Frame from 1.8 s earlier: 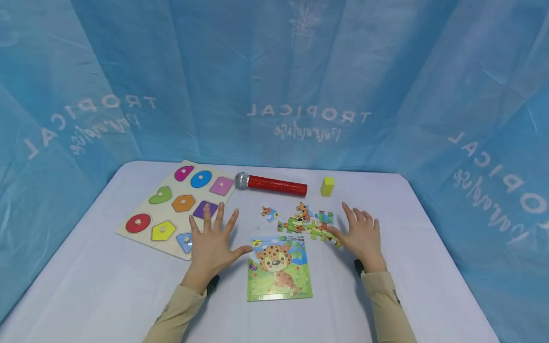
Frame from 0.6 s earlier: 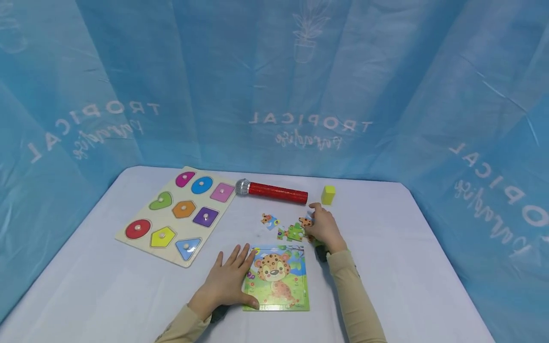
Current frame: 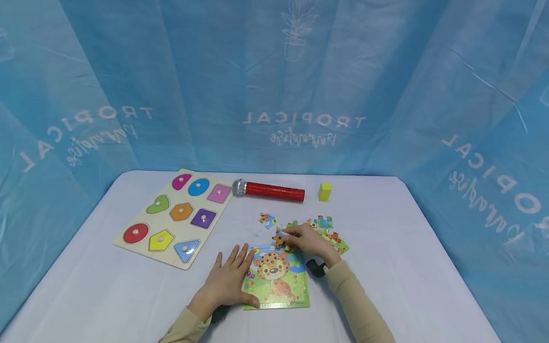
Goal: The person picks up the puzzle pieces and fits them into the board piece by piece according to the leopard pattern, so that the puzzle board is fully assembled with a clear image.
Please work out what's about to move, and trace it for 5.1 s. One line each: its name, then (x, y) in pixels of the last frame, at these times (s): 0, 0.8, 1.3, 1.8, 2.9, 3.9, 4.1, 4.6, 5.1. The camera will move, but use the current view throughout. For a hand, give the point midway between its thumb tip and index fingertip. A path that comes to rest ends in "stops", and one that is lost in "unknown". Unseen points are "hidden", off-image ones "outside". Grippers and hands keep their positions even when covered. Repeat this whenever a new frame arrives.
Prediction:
leopard forehead puzzle piece: (282, 240) (274, 258) stops
blue corner puzzle piece with yellow logo: (268, 220) (268, 220) (268, 220) (269, 220) (269, 240) (262, 254) stops
right hand: (277, 235) (269, 238) (265, 221) (268, 220) (264, 235) (255, 254) (254, 253) (252, 253) (259, 248)

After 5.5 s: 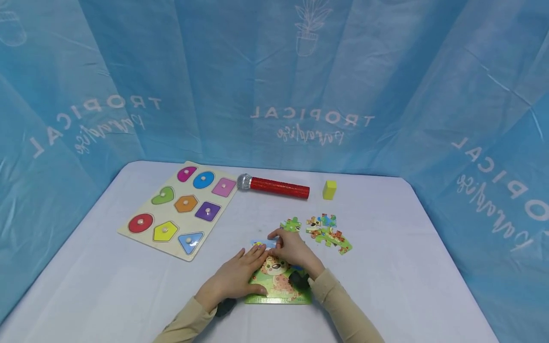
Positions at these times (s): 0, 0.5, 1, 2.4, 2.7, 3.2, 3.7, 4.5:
green grass corner puzzle piece: (293, 224) (293, 224) (293, 225) (256, 297) stops
green edge puzzle piece with flowers: (285, 226) (285, 226) (285, 226) (287, 229) (289, 229) (277, 241) (259, 268) (258, 271)
right hand: (263, 244) (264, 239) (286, 223) (274, 233) (283, 228) (274, 238) (255, 265) (261, 260)

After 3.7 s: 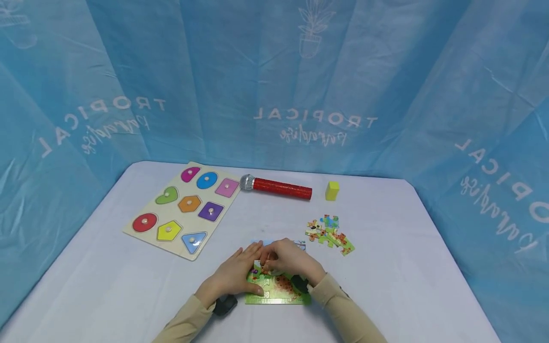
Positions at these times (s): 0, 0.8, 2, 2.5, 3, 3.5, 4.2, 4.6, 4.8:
leopard face puzzle piece: (314, 227) (314, 227) (277, 266) (277, 268) (277, 269) (282, 268) stops
blue corner puzzle piece with leaves: (330, 221) (330, 221) (330, 221) (330, 221) (330, 221) (330, 221) (332, 223) (328, 226) (321, 229)
right hand: (257, 265) (263, 260) (273, 256) (271, 256) (268, 258) (279, 245) (327, 222) (326, 228) (319, 226)

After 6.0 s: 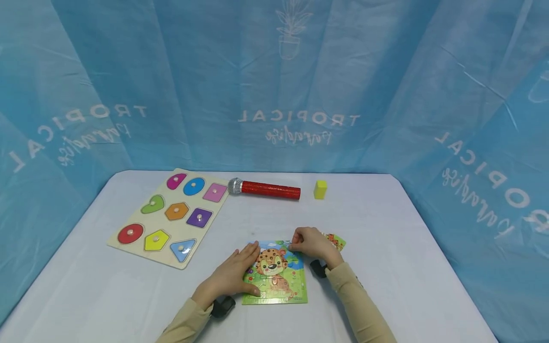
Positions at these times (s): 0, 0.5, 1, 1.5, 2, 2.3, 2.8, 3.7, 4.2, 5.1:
leopard body puzzle piece: hidden hidden hidden (332, 238) (310, 243) (276, 278) (275, 284) stops
green and blue edge puzzle piece: (317, 240) (317, 240) (317, 240) (317, 240) (317, 240) (317, 240) (317, 240) (316, 240) (316, 241) (290, 265)
right hand: (286, 246) (285, 248) (285, 247) (321, 237) (303, 245) (272, 275) (270, 282) (299, 240) (314, 243) (287, 261)

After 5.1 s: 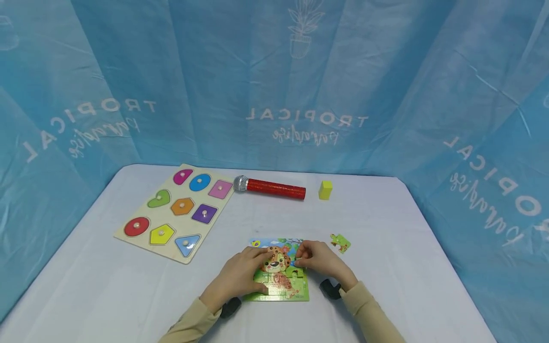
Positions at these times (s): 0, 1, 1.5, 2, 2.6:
green corner puzzle piece with leopard tail: (341, 243) (339, 244) (339, 244) (343, 244) (329, 261)
right hand: (290, 260) (316, 239) (331, 241) (339, 242) (321, 255)

